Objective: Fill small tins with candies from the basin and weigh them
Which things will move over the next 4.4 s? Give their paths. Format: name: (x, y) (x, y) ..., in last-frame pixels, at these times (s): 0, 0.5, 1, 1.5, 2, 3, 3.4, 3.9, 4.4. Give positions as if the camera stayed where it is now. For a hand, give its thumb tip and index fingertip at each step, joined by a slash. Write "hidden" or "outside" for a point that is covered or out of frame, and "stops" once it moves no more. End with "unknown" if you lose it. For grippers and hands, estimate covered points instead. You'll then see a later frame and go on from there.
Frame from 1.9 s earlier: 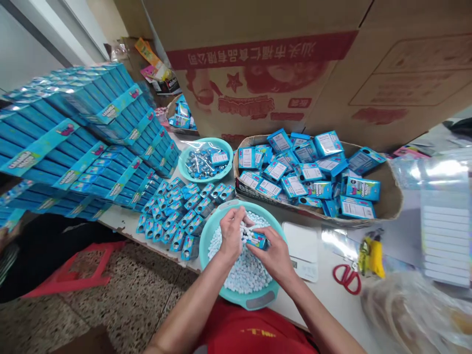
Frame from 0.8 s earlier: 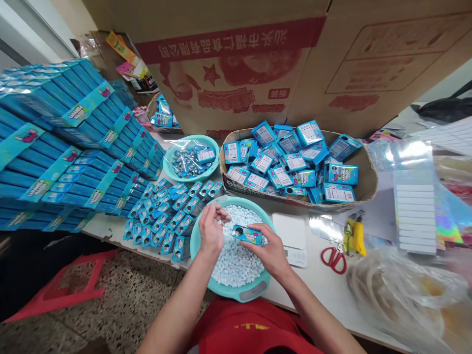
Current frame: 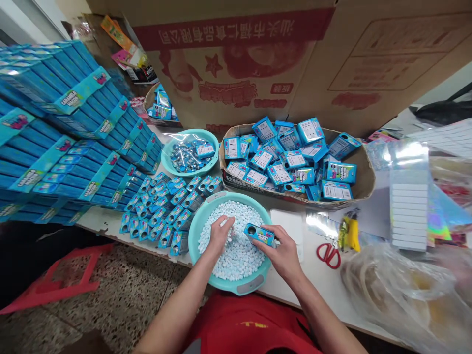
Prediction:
small blue candy tin: (260, 235) (241, 238) (241, 240) (244, 239) (243, 235) (326, 265) (323, 287) stops
left hand: (235, 217)/(232, 224) (225, 209)/(222, 210) (227, 205)/(225, 212) (230, 206)/(229, 212) (226, 204)/(222, 211) (249, 231)/(249, 229) (292, 277)/(294, 267) (290, 268)/(293, 260) (288, 271)/(293, 263)
right hand: (256, 239)/(260, 228) (237, 242)/(239, 231) (237, 241)/(239, 230) (239, 241)/(241, 229) (240, 241)/(244, 228) (327, 269)/(333, 259) (327, 291)/(333, 286) stops

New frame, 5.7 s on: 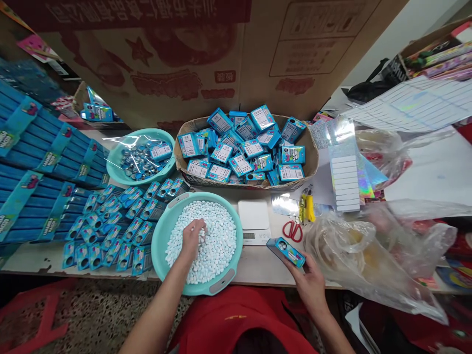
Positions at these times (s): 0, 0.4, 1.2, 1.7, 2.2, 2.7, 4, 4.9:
small blue candy tin: (286, 253) (271, 223) (259, 212) (259, 212) (259, 212) (259, 212) (131, 238) (144, 238)
left hand: (203, 220)/(204, 227) (193, 215)/(194, 222) (197, 214)/(198, 222) (182, 207)/(188, 215) (193, 206)/(196, 217) (210, 221)/(207, 213) (133, 233)/(111, 231) (165, 210)/(162, 204)
right hand: (286, 259)/(292, 251) (271, 227)/(274, 219) (267, 221)/(273, 208) (284, 234)/(285, 229) (280, 231)/(282, 227) (257, 218)/(263, 207) (235, 214)/(238, 211) (251, 165)/(249, 158)

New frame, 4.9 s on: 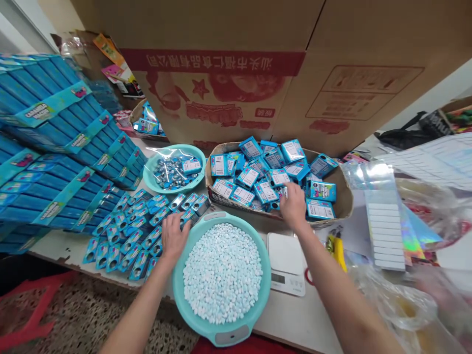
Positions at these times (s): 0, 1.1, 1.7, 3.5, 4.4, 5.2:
small blue candy tin: (167, 248) (159, 271) stops
small blue candy tin: (280, 178) (266, 271) (237, 278) (234, 282) (257, 279) (233, 280)
left hand: (190, 223)/(187, 216) (218, 246)/(219, 248) (224, 242)/(221, 237) (219, 248)/(223, 253) (242, 249)/(242, 242) (214, 243)/(215, 250)
right hand: (282, 194)/(280, 186) (262, 275)/(267, 262) (234, 282)/(238, 270) (217, 287)/(225, 270) (253, 286)/(259, 271) (232, 282)/(233, 273)

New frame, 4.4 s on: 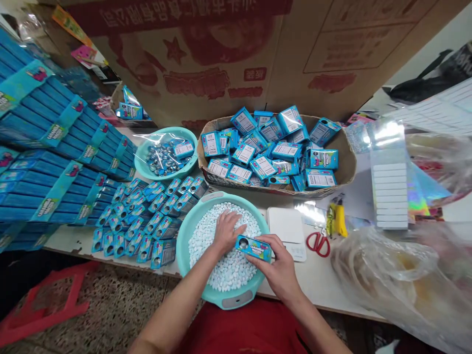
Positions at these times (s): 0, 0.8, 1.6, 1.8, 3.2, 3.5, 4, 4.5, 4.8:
small blue candy tin: (254, 249) (234, 249) (231, 248) (229, 249) (231, 242) (274, 246) (292, 224) stops
small blue candy tin: (263, 167) (263, 167) (263, 167) (263, 167) (263, 167) (263, 167) (263, 167) (264, 160) (294, 240)
left hand: (241, 224)/(241, 218) (207, 220)/(210, 227) (212, 217)/(214, 224) (214, 216)/(216, 220) (214, 210)/(219, 217) (216, 214)/(216, 219) (237, 185)/(237, 176) (267, 174)/(269, 150) (284, 258)/(283, 213)
right hand: (250, 256)/(256, 241) (231, 254)/(231, 246) (230, 254)/(232, 244) (231, 253)/(232, 244) (228, 249)/(230, 235) (276, 254)/(282, 238) (295, 229)/(302, 218) (324, 242)/(326, 234) (293, 248)/(292, 227)

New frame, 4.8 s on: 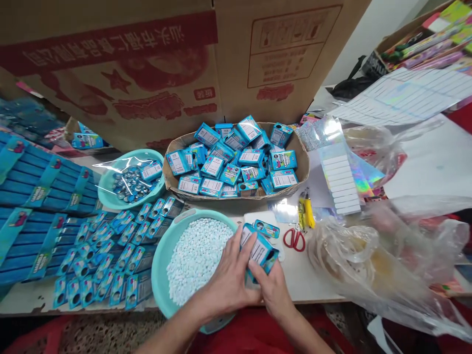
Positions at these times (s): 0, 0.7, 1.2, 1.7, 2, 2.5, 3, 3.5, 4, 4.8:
small blue candy tin: (258, 251) (266, 327) (227, 283) (211, 270) (211, 266) (203, 269) (199, 265) (201, 271) (215, 265) (204, 273)
left hand: (251, 271)/(245, 225) (214, 246)/(210, 246) (186, 248)/(191, 252) (180, 248)/(183, 252) (177, 249)/(178, 250) (165, 249)/(169, 253) (165, 246)/(170, 250) (171, 253)/(178, 251) (204, 247)/(202, 242) (168, 253)/(173, 255)
right hand: (254, 261)/(257, 237) (265, 332)/(274, 314) (222, 288)/(227, 273) (212, 275)/(208, 265) (210, 273)/(207, 262) (198, 274)/(197, 261) (196, 273)/(196, 260) (195, 278)/(196, 264) (209, 272)/(214, 256) (202, 277)/(201, 265)

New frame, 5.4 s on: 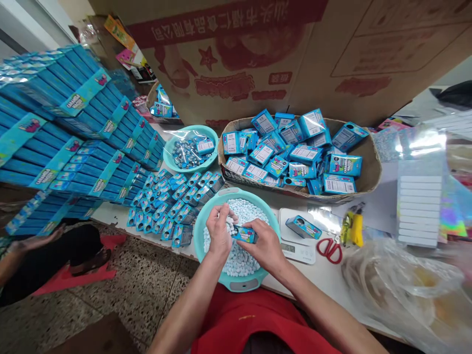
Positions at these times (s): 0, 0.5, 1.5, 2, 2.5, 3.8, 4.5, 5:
small blue candy tin: (303, 228) (303, 228) (307, 226) (284, 237) (267, 237) (306, 224) stops
small blue candy tin: (244, 234) (241, 233) (308, 276) (304, 274) stops
left hand: (226, 203)/(228, 212) (226, 202)/(226, 213) (302, 228)/(309, 215) (260, 212)/(269, 210) (238, 212)/(246, 217) (245, 224)/(243, 223) (246, 222)/(244, 220) (244, 240)/(246, 236)
right hand: (240, 238)/(242, 227) (239, 237)/(240, 227) (310, 281)/(314, 271) (290, 245)/(293, 235) (263, 245)/(269, 235) (316, 236)/(325, 222) (320, 237)/(326, 222) (304, 229)/(311, 221)

